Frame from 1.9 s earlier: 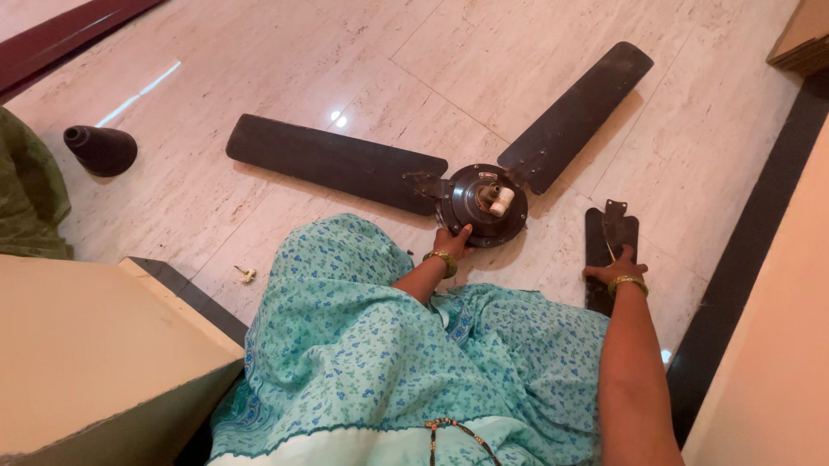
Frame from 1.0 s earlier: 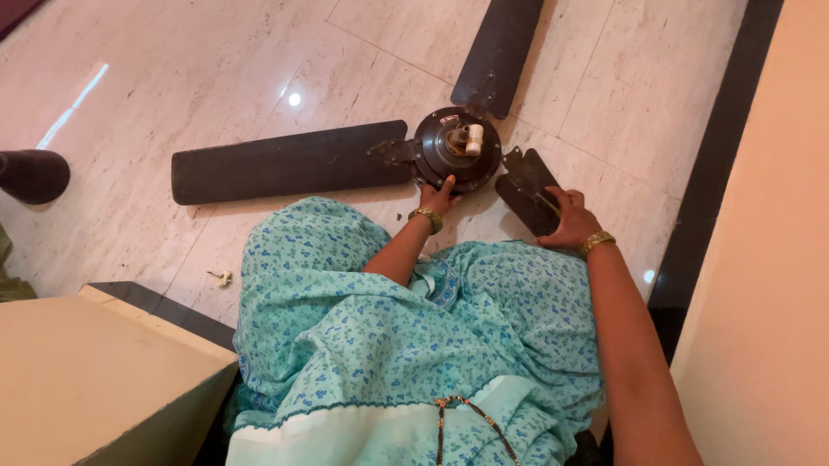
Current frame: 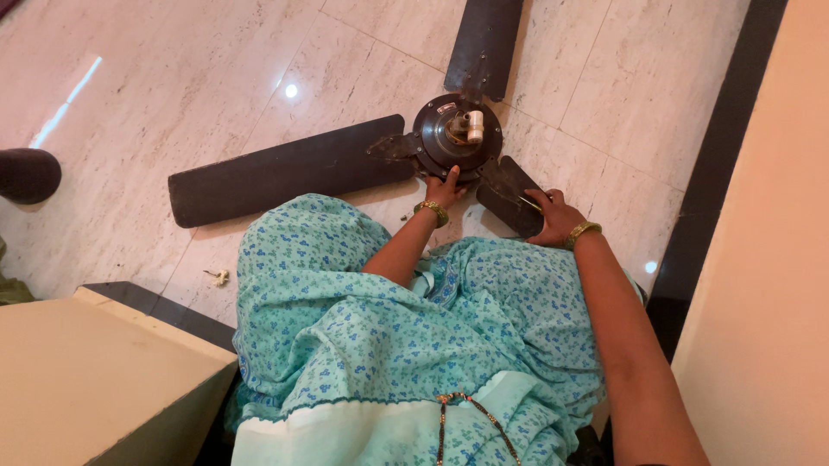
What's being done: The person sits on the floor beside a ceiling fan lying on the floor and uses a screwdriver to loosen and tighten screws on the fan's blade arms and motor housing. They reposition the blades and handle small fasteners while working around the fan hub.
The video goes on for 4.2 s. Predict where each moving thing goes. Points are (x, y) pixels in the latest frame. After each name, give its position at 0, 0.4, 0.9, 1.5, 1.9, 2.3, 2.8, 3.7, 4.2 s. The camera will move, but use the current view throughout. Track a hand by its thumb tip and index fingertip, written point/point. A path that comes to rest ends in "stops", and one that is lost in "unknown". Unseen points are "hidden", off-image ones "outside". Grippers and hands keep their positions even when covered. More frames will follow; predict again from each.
small dark screw: hidden (411, 227) (411, 227) (411, 227) (411, 227) (411, 227) hidden hidden (443, 194)
left hand: (465, 150)/(447, 159) (473, 172)/(448, 174) (496, 211)/(500, 182) (489, 205)/(498, 179) (490, 203)/(498, 177) (483, 202)/(484, 191) (410, 206)/(410, 201) (430, 198)/(430, 193) (449, 182)/(445, 175)

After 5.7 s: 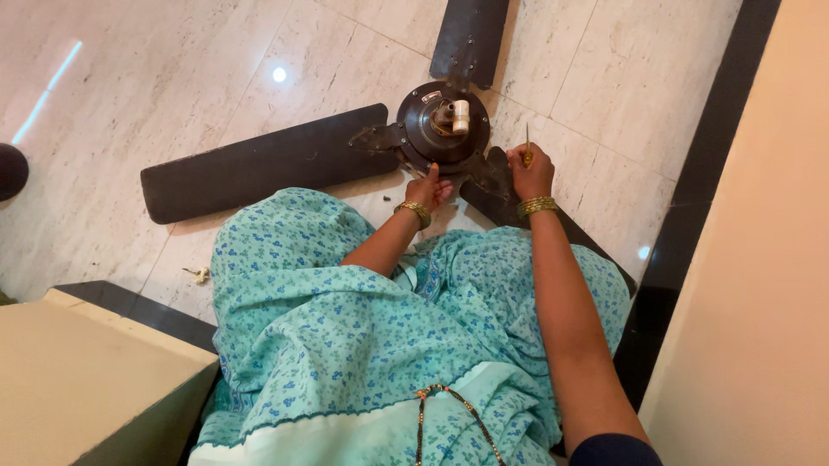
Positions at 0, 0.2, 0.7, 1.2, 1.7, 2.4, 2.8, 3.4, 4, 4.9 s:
yellow screwdriver: (527, 150) (511, 150) (502, 145) (501, 149) (509, 147) (491, 145) (484, 140) (477, 143) (477, 143) (488, 147)
left hand: (440, 154)/(447, 169) (442, 153)/(449, 170) (438, 150)/(444, 164) (479, 192)/(479, 201) (472, 179)/(478, 189) (471, 180)/(477, 188) (471, 182)/(476, 191) (472, 192)/(468, 161) (454, 185)/(472, 165) (452, 185)/(471, 166)
right hand: (504, 145)/(511, 150) (487, 148)/(494, 149) (476, 138)/(483, 144) (477, 142)/(481, 146) (492, 144)/(493, 137) (480, 143)/(487, 142) stops

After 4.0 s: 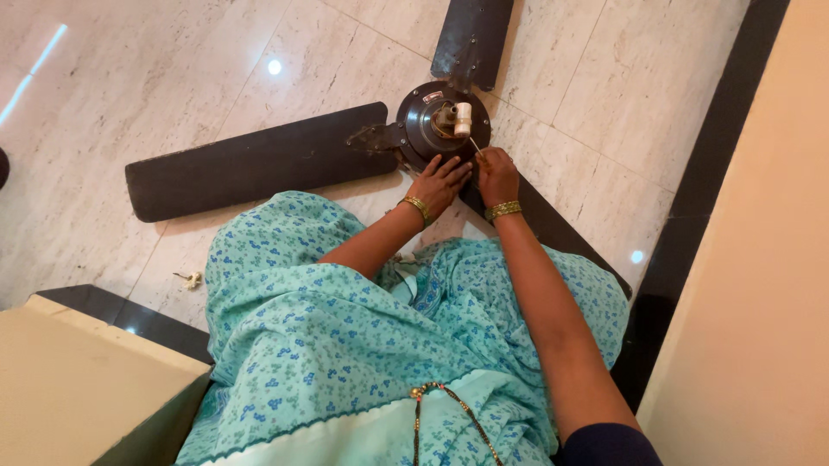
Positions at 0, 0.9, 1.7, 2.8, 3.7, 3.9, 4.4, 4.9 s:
yellow screwdriver: (478, 149) (489, 153) (527, 166) (502, 148) stops
right hand: (478, 152)/(480, 152) (477, 153)/(483, 149) (518, 165)/(538, 154) (508, 152)/(510, 121) (494, 145)/(504, 115) (498, 150)/(502, 118) (507, 147)/(508, 122) (510, 147)/(507, 129)

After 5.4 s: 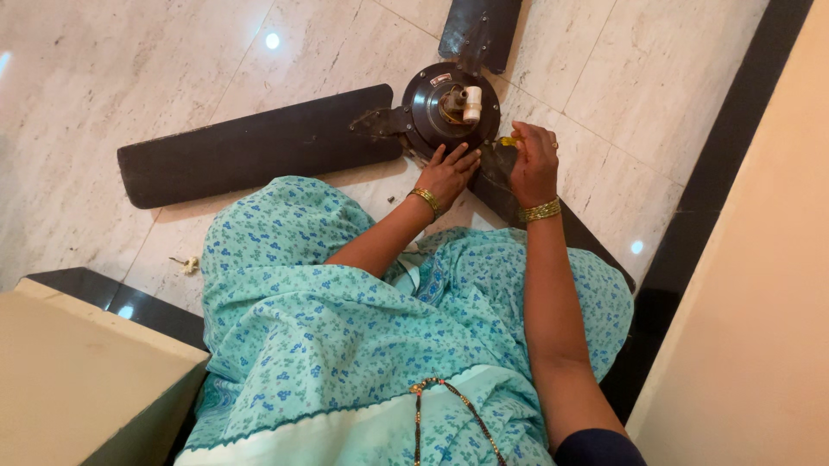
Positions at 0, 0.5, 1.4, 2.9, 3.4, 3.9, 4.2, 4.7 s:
right hand: (521, 140)/(515, 123) (508, 136)/(510, 120) (508, 130)/(513, 121) (509, 130)/(521, 133) (508, 132)/(507, 122) (506, 131)/(511, 122) (516, 137)/(507, 117) (496, 131)/(513, 137)

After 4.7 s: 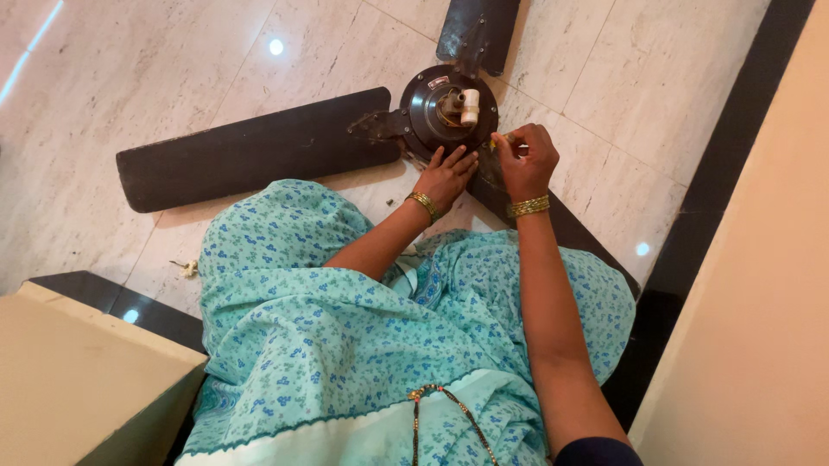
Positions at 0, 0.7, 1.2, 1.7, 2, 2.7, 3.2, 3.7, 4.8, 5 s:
right hand: (495, 133)/(512, 138) (515, 145)/(504, 116) (517, 133)/(517, 124) (517, 138)/(512, 130) (520, 137)/(514, 128) (518, 143)/(510, 120) (519, 136)/(509, 121) (506, 134)/(517, 131) (512, 136)/(518, 126) (496, 141)/(515, 141)

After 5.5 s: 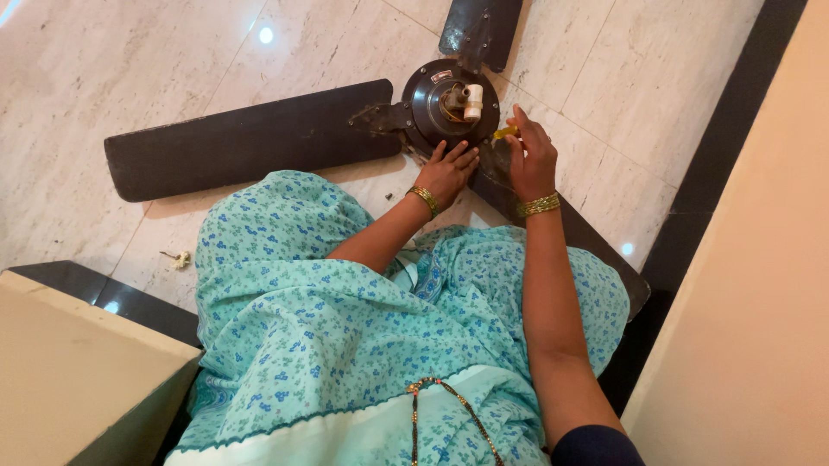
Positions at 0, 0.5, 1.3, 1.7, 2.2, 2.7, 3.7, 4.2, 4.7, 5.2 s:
right hand: (510, 133)/(514, 106) (522, 140)/(511, 116) (529, 146)/(507, 121) (518, 139)/(501, 113) (513, 133)/(513, 120) (505, 135)/(517, 128) (519, 129)/(520, 113) (506, 129)/(509, 124) (504, 130)/(508, 122) (504, 129)/(514, 131)

